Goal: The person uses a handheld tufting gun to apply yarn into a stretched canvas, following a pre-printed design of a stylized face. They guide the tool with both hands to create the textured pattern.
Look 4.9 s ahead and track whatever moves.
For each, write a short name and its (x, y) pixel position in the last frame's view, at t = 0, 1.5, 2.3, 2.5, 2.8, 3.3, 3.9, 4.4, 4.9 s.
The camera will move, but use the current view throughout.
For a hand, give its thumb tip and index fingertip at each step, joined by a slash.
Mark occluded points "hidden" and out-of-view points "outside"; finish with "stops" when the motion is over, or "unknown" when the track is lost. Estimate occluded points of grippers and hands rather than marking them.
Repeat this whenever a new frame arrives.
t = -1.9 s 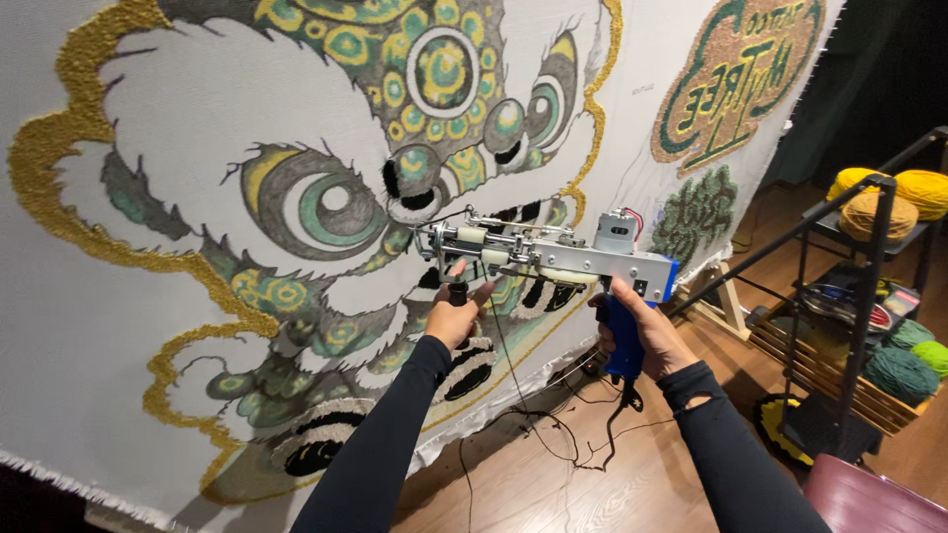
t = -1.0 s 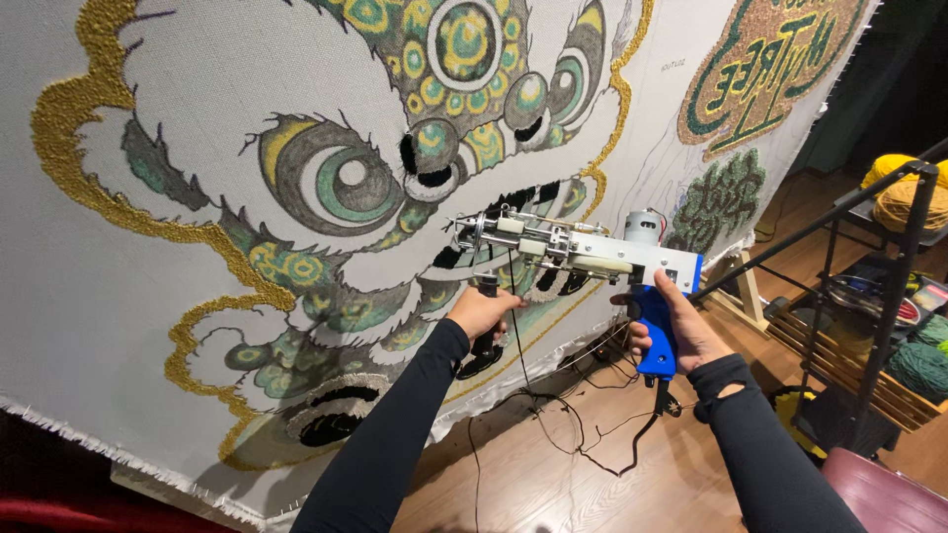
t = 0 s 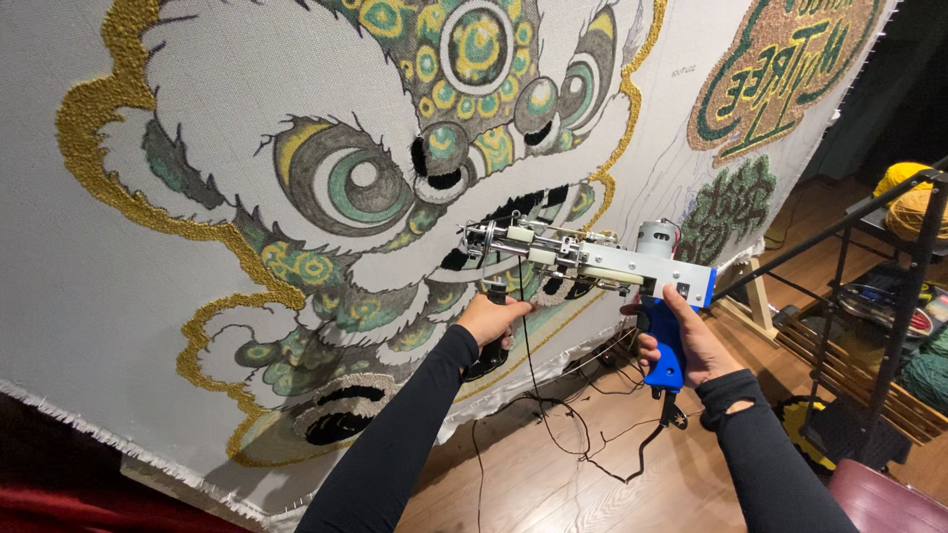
blue and silver tufting gun: (622, 266) (557, 216) (557, 215) (556, 215) (556, 214) (550, 212) (535, 206) (506, 211) (507, 218)
black yarn strand: (527, 343) (502, 294) (506, 294) (501, 295) (503, 294) (499, 294) (492, 289) (484, 284) (482, 282)
left hand: (528, 304)/(521, 313) (468, 240)/(446, 248) (468, 239)/(446, 249) (468, 238)/(447, 249) (468, 238)/(446, 248) (464, 237)/(440, 250) (441, 226)/(419, 237) (395, 213)/(379, 204) (385, 199)/(371, 190)
right hand: (668, 288)/(629, 310) (575, 267)/(579, 271) (573, 265)/(576, 269) (571, 265)/(577, 269) (571, 265)/(576, 268) (565, 261)/(565, 261) (542, 255)/(545, 257) (514, 261)/(521, 263) (510, 266)/(512, 271)

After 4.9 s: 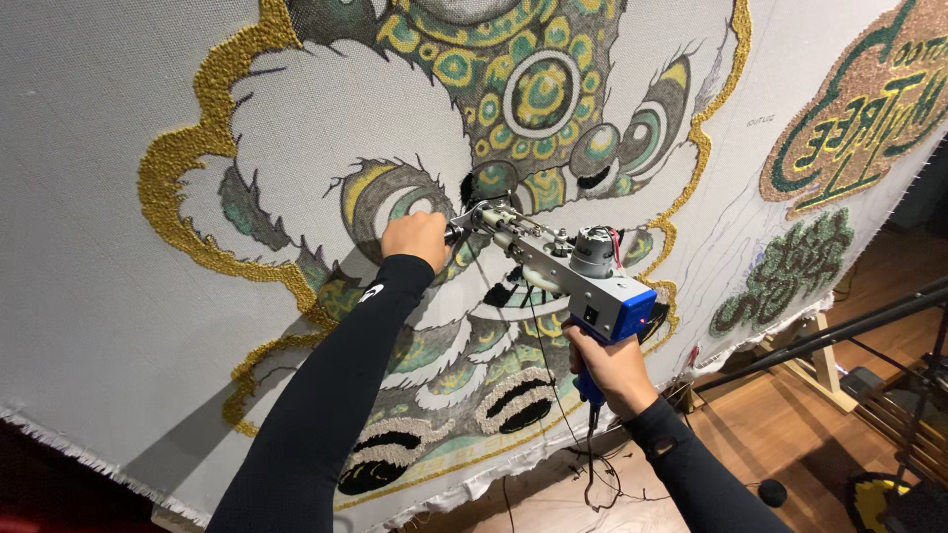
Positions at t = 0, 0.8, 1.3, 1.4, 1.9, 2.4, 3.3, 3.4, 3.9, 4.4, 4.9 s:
blue and silver tufting gun: (569, 277) (568, 267) (568, 262) (570, 260) (573, 252) (577, 246) (578, 234) (579, 234) (572, 232) (576, 234) (589, 232)
left hand: (444, 247)/(431, 238) (444, 241)/(429, 234) (444, 239)/(431, 229) (443, 236)/(430, 228) (442, 231)/(429, 223) (440, 225)/(429, 218) (438, 215)/(425, 204) (439, 216)/(425, 204) (438, 216)/(421, 204) (439, 215)/(423, 203) (453, 225)/(437, 217)
right hand: (571, 330)/(572, 334) (568, 319)/(565, 326) (570, 315)/(567, 320) (569, 313)/(569, 319) (575, 305)/(576, 313) (577, 302)/(578, 311) (579, 296)/(573, 302) (579, 295)/(574, 301) (575, 294)/(573, 302) (578, 294)/(575, 302) (594, 292)/(580, 291)

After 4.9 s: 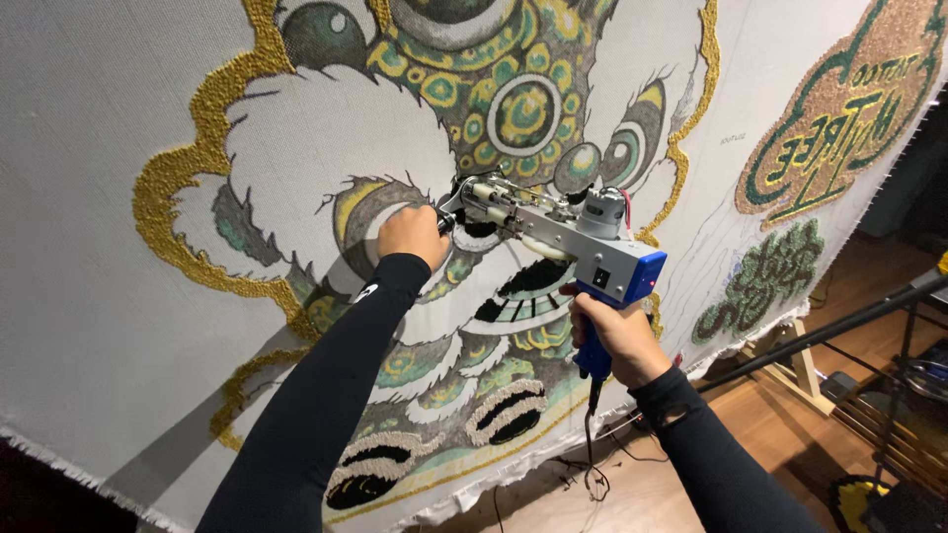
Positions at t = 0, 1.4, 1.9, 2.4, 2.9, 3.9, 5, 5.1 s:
blue and silver tufting gun: (573, 241) (694, 302) (694, 251) (564, 221) (537, 242) (573, 277) (635, 327) (634, 327)
black yarn strand: hidden (604, 383) (615, 373) (611, 387) (510, 337) (519, 357) (545, 417) (548, 417)
left hand: (445, 239)/(429, 231) (585, 310)/(595, 313) (580, 317)/(592, 325) (480, 285)/(494, 286) (461, 301)/(473, 302) (491, 314)/(502, 317) (539, 355)/(547, 363) (540, 361)/(549, 368)
right hand: (579, 297)/(566, 297) (732, 357)/(697, 351) (620, 393)/(608, 358) (855, 515)/(877, 519) unknown

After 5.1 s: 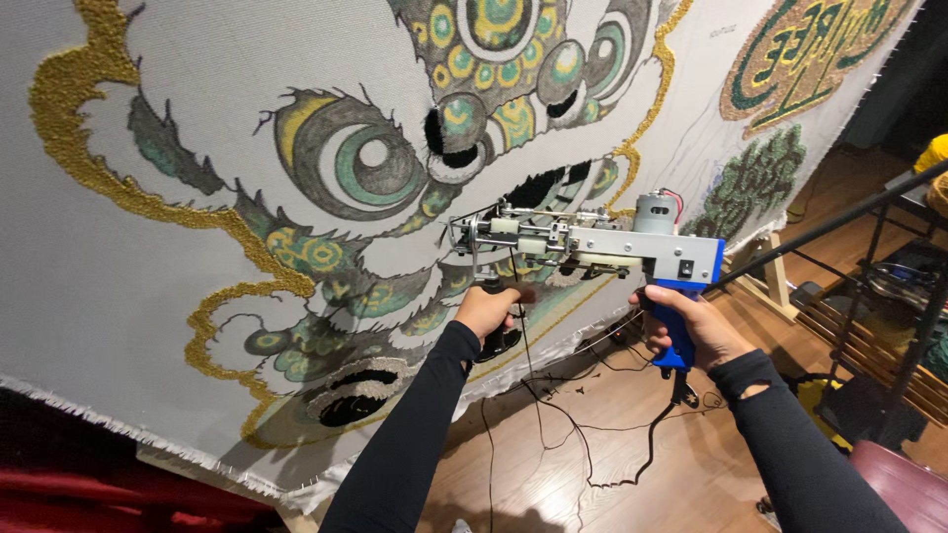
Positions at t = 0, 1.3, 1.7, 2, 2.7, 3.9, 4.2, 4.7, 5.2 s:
blue and silver tufting gun: (619, 250) (637, 228) (628, 218) (623, 214) (610, 209) (544, 200) (542, 199) (542, 193) (546, 183)
black yarn strand: (527, 348) (521, 330) (521, 318) (520, 316) (510, 309) (493, 298) (493, 292) (488, 250) hidden
left hand: (519, 291)/(529, 298) (526, 264)/(529, 271) (522, 237)/(515, 254) (517, 234)/(510, 250) (510, 229)/(498, 248) (407, 201)/(390, 189) (404, 197)/(388, 188) (402, 190)/(388, 179) (403, 178)/(384, 170)
right hand: (652, 292)/(635, 303) (661, 294)/(637, 290) (644, 282)/(645, 292) (637, 278)/(620, 276) (620, 271)/(606, 270) (550, 260)/(550, 262) (546, 260)/(548, 266) (546, 250)/(545, 252) (548, 244)/(546, 250)

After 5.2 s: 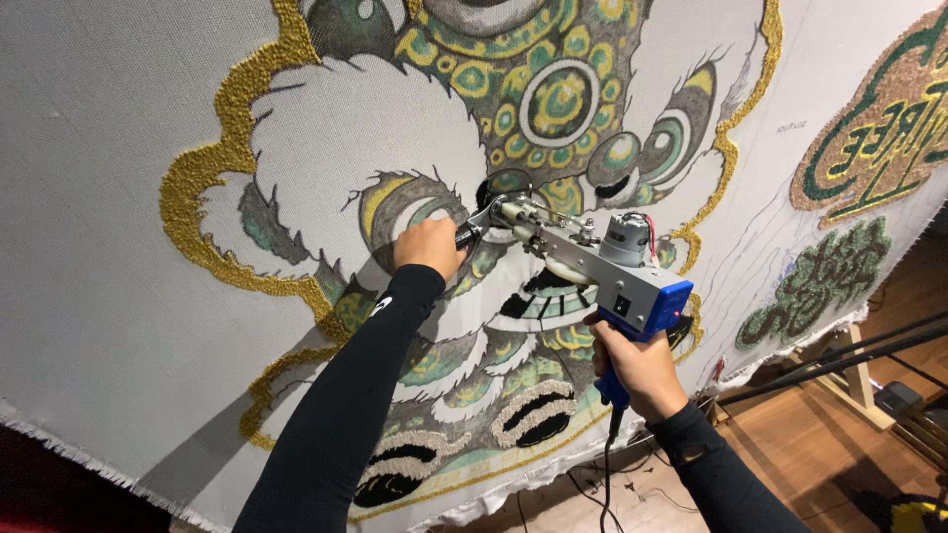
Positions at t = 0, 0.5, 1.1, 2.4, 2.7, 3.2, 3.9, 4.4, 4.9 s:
blue and silver tufting gun: (597, 265) (601, 262) (586, 260) (592, 248) (595, 246) (597, 241) (621, 247) (699, 265) (725, 283)
black yarn strand: hidden hidden (559, 347) (571, 338) (594, 372) (594, 371) (527, 305) (584, 365) (617, 372)
left hand: (463, 251)/(448, 242) (463, 246)/(448, 239) (457, 248)/(445, 238) (457, 234)/(444, 222) (457, 233)/(443, 219) (456, 229)/(443, 221) (493, 254)/(474, 246) (580, 269)/(580, 254) (592, 279)/(600, 279)
right hand: (598, 324)/(596, 329) (602, 322)/(598, 327) (592, 323)/(590, 320) (598, 312)/(598, 313) (599, 310)/(599, 310) (602, 305)/(603, 308) (633, 311)/(623, 305) (714, 339)/(715, 358) (731, 351)/(720, 365)

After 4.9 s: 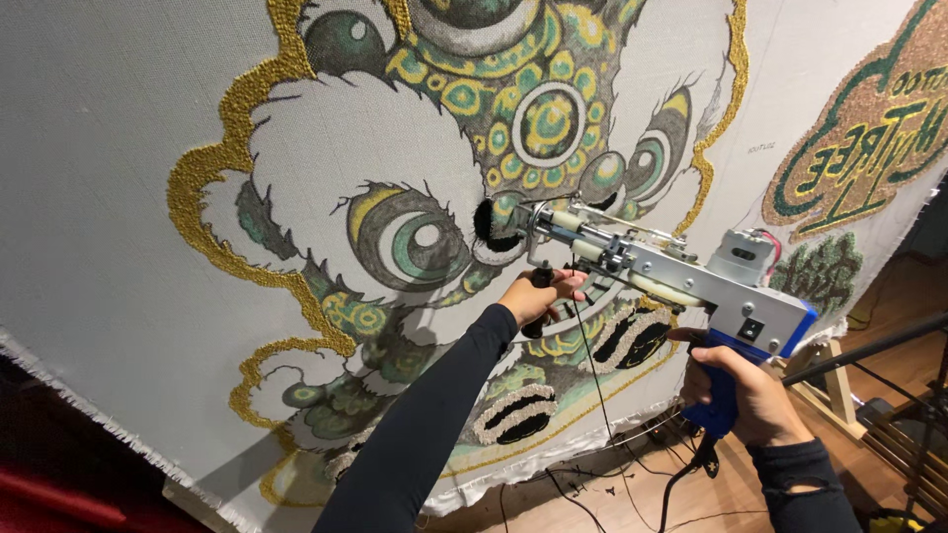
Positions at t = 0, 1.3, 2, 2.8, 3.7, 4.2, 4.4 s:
blue and silver tufting gun: (696, 286) (637, 284) (590, 272) (567, 281) (572, 274) stops
black yarn strand: (594, 370) (543, 381) (542, 366) (543, 349) hidden hidden hidden
left hand: (573, 281)/(581, 282) (540, 315)/(543, 318) (496, 290)/(474, 283) (451, 262)/(437, 253) (449, 252)/(435, 243) stops
right hand: (700, 350)/(690, 364) (647, 339)/(651, 344) (598, 326)/(597, 323) (567, 337)/(568, 339) (566, 325)/(564, 325) stops

